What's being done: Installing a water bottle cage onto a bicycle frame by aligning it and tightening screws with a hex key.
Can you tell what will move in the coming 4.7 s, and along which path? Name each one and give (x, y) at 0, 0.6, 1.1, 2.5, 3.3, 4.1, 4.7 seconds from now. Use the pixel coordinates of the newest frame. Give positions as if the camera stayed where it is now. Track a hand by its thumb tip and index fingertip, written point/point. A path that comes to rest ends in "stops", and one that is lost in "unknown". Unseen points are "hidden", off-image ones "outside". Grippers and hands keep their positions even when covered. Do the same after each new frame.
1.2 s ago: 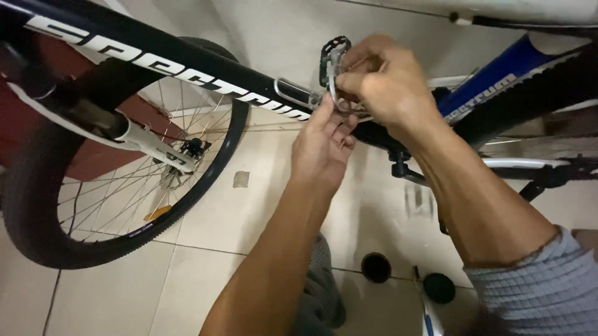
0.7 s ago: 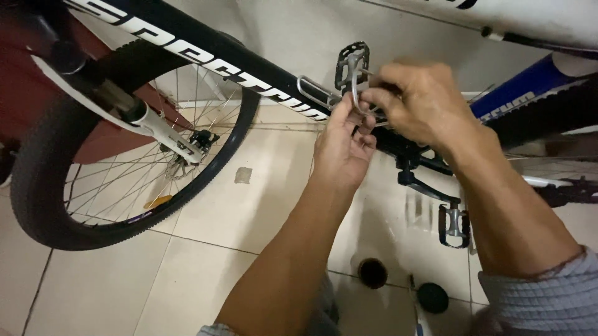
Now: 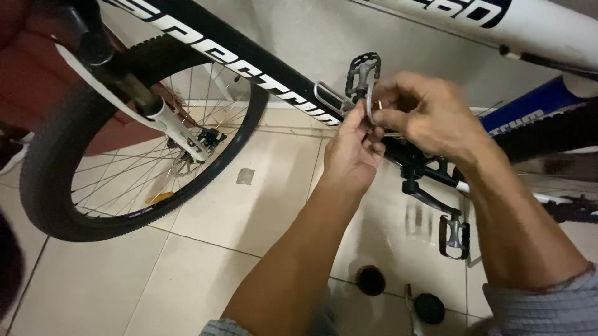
small metal hex key: (379, 104) hidden hidden (350, 158) (339, 129) (354, 98) (353, 114)
left hand: (364, 101)/(369, 110) (363, 101)/(367, 108) (370, 102)/(374, 108) (358, 166)/(355, 160) (332, 134)/(335, 129) (339, 94)/(340, 95) (345, 111)/(341, 111)
right hand: (380, 114)/(377, 97) (373, 108)/(366, 105) (378, 98)/(376, 95) (358, 155)/(356, 152) (360, 125)/(355, 117) (356, 107)/(356, 100) (353, 110)/(354, 100)

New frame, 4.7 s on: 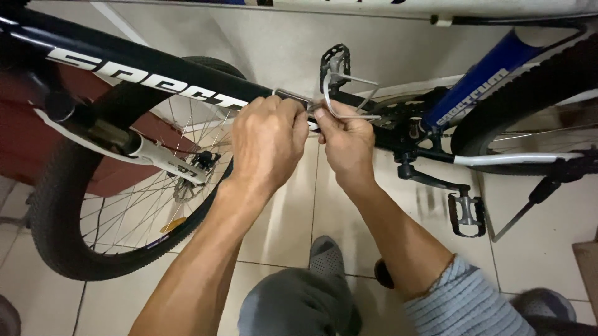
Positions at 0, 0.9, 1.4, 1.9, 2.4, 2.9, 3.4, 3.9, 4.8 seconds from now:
small metal hex key: (310, 116) (309, 114) (306, 112) (306, 99) (308, 94) (314, 95) (315, 94) (319, 79) hidden
left hand: (301, 115)/(298, 116) (302, 123)/(303, 125) (301, 122)/(302, 122) (287, 97)/(294, 98) (295, 87)/(295, 89) (303, 83)/(297, 77) (308, 82)/(303, 70) (321, 96)/(311, 68) (314, 108)/(318, 114)
right hand: (317, 110)/(317, 100) (316, 111)/(315, 101) (316, 110)/(317, 100) (322, 110)/(318, 98) (321, 105)/(320, 95) (320, 110)/(323, 99) (320, 106)/(320, 96) (322, 113)/(324, 108) (330, 137)/(343, 115)

